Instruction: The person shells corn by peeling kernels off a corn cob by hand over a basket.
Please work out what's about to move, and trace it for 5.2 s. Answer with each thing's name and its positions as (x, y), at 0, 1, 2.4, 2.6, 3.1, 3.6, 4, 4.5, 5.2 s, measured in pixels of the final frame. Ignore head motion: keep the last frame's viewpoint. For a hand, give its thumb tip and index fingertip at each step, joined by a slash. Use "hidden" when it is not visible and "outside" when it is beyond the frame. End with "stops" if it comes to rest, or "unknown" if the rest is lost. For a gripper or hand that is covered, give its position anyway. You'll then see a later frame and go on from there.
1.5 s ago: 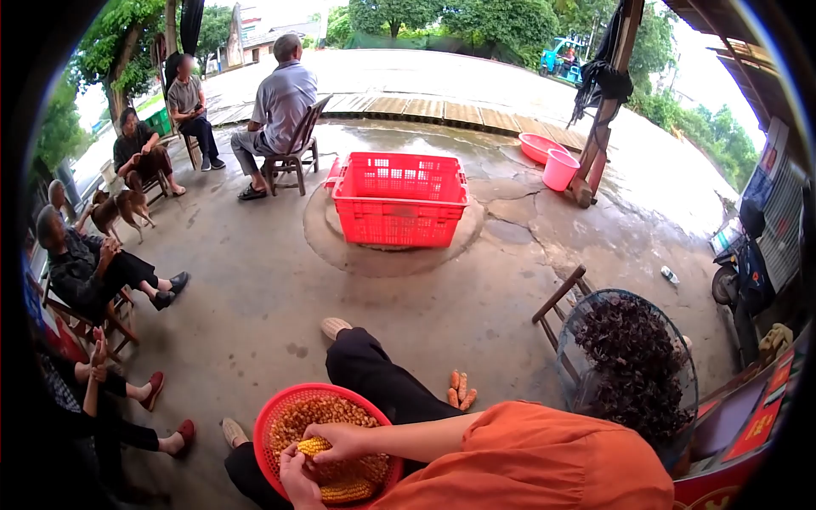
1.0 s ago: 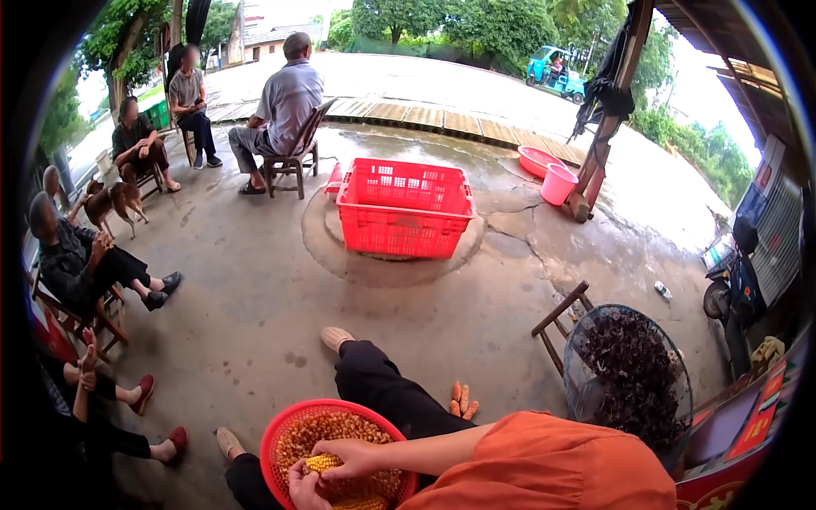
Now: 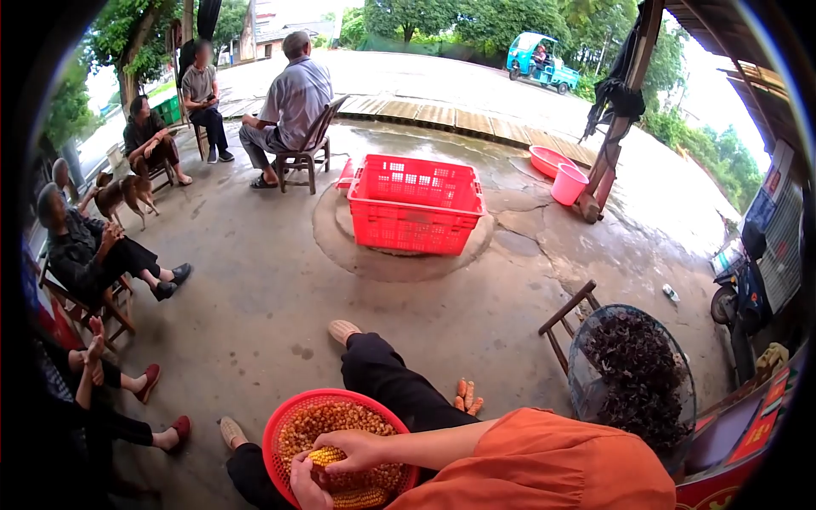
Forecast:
right hand: (330, 468)/(317, 450) (339, 474)/(322, 455) (340, 472)/(324, 451) (340, 472)/(325, 451) (342, 472)/(323, 452) (340, 480)/(326, 462) (337, 484)/(321, 468) (338, 466)/(324, 453) (338, 469)/(325, 454)

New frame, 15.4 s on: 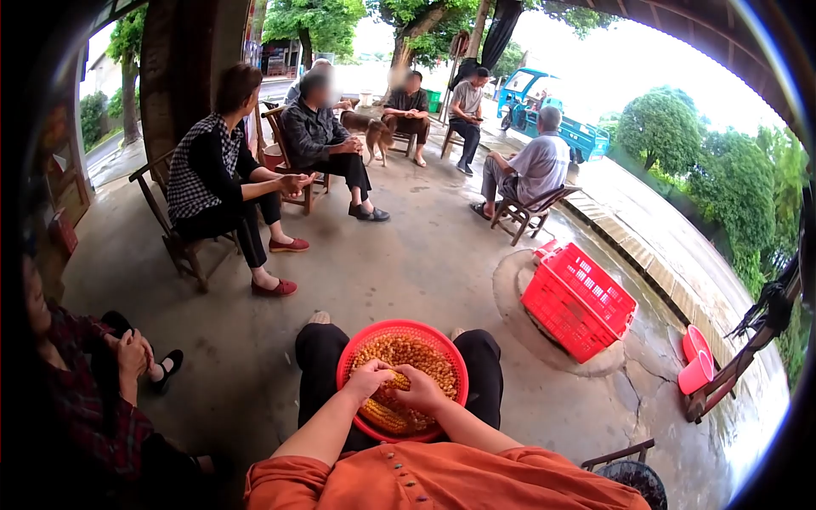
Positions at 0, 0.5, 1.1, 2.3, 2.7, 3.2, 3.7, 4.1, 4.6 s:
left hand: (393, 373)/(393, 369) (390, 371)/(393, 367) (386, 367)/(388, 351) (381, 374)/(388, 366) stops
right hand: (390, 390)/(395, 370) (394, 388)/(397, 367) (402, 372)/(400, 360) (399, 376)/(397, 369) (397, 377)/(398, 368) (398, 375)/(397, 370) (396, 378)/(397, 372) (395, 382)/(397, 371) (399, 373)/(395, 371)

